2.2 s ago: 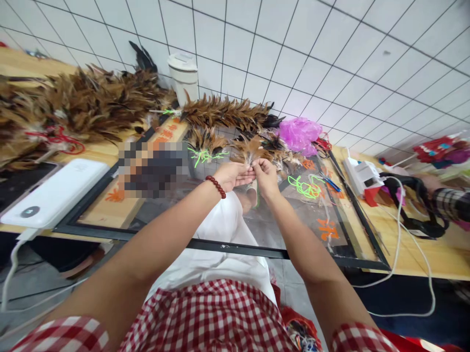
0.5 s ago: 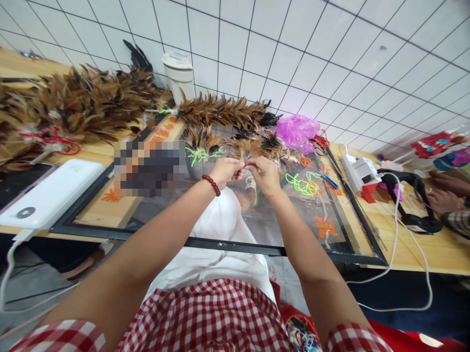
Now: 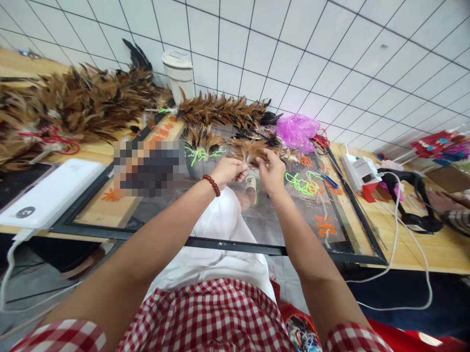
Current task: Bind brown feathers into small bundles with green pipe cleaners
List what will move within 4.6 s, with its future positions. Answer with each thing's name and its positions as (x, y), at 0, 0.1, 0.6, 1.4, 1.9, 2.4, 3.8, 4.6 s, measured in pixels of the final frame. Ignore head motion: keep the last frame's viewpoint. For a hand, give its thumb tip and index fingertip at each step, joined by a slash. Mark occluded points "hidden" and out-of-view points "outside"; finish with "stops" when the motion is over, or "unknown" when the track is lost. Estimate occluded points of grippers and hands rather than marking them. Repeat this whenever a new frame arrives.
small bunch of brown feathers: (249, 151) (246, 148) (243, 150) (229, 135) (238, 137) (246, 147) (240, 141) (244, 145)
left hand: (249, 167)/(248, 171) (250, 165)/(250, 170) (257, 170)/(256, 174) (235, 151)/(237, 153) (238, 152)/(239, 155) (245, 161)/(245, 164) (241, 156)/(242, 160) (249, 162)/(249, 165)
right hand: (256, 159)/(254, 154) (255, 158)/(255, 155) (249, 162)/(256, 169) (262, 162)/(260, 158) (254, 167)/(250, 168) (246, 166)/(248, 161) (266, 158)/(265, 160) (261, 162)/(258, 161)

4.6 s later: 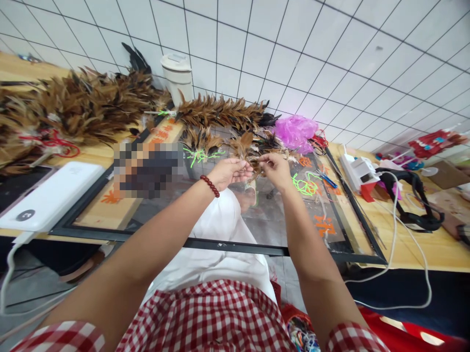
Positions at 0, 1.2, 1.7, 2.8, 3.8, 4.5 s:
right hand: (260, 163)/(257, 162) (244, 164)/(245, 169) (249, 162)/(249, 165) (250, 164)/(251, 164) (260, 158)/(265, 148) (253, 160)/(255, 156)

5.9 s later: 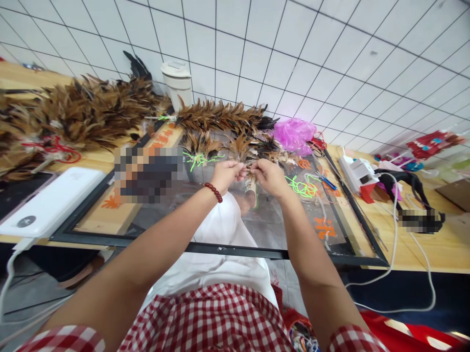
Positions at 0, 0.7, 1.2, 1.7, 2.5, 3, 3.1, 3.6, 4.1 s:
small bunch of brown feathers: (239, 149) (238, 148) (229, 144) (231, 144) (239, 148) (239, 147) (238, 147) (239, 146) (245, 149)
right hand: (255, 170)/(251, 172) (258, 168)/(256, 166) (258, 162)/(258, 164) (255, 166)/(253, 167) (260, 164)/(257, 164) (260, 168)/(255, 167) (261, 165)/(256, 165) (270, 150)/(271, 153) (256, 157)/(257, 162)

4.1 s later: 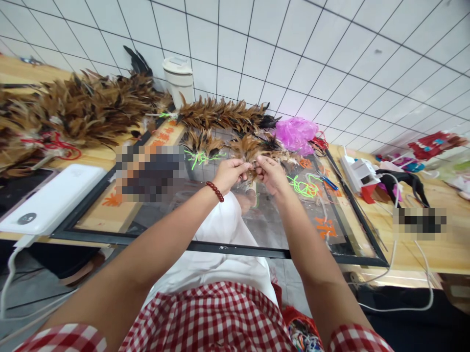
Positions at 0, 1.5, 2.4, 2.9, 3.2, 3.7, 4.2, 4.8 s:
small bunch of brown feathers: (247, 148) (241, 146) (233, 140) (240, 145) stops
left hand: (252, 165)/(253, 169) (246, 161)/(245, 167) (238, 154)/(239, 159) (248, 162)/(247, 166) (247, 165)/(248, 169) (244, 161)/(244, 165) (244, 161)/(245, 165) (248, 163)/(249, 165)
right hand: (258, 156)/(259, 161) (253, 169)/(249, 169) (257, 169)/(257, 169) (258, 158)/(261, 160) (252, 160)/(257, 162) (262, 172)/(256, 170) (263, 165)/(258, 165) (251, 163)/(253, 167)

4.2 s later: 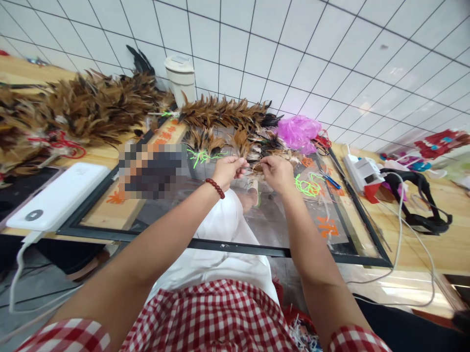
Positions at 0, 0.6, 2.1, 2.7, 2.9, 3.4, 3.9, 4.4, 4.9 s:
small bunch of brown feathers: (242, 144) (244, 144) (252, 150) (235, 137) (236, 138) (245, 145) stops
left hand: (246, 159)/(246, 163) (249, 162)/(251, 164) (259, 167)/(257, 173) (241, 153)/(241, 159) (242, 155)/(243, 159) (249, 162)/(250, 167) (249, 162)/(251, 166) (248, 162)/(249, 166) (252, 164)/(251, 168)
right hand: (264, 164)/(259, 163) (253, 161)/(255, 165) (255, 160)/(257, 166) (257, 169)/(254, 170) (260, 158)/(262, 160) stops

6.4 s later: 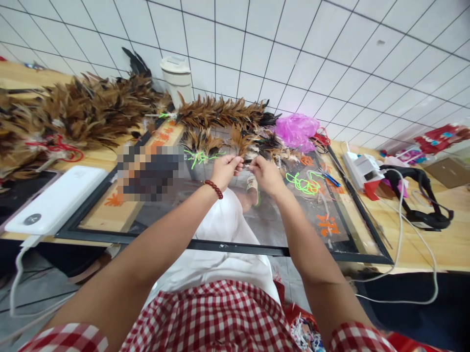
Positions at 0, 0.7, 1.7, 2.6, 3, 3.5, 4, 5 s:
small bunch of brown feathers: (239, 142) (248, 149) (235, 141) (249, 148) (246, 145) (241, 143) stops
left hand: (242, 158)/(244, 161) (252, 169)/(250, 175) (242, 158)/(244, 161) (252, 166)/(250, 171) (249, 163)/(249, 168) (246, 161)/(246, 165) stops
right hand: (252, 169)/(248, 169) (254, 166)/(249, 163) (256, 171)/(259, 174) (252, 163)/(256, 165) (275, 158)/(275, 155) (270, 157)/(270, 160) (253, 158)/(259, 157) (270, 158)/(268, 157)

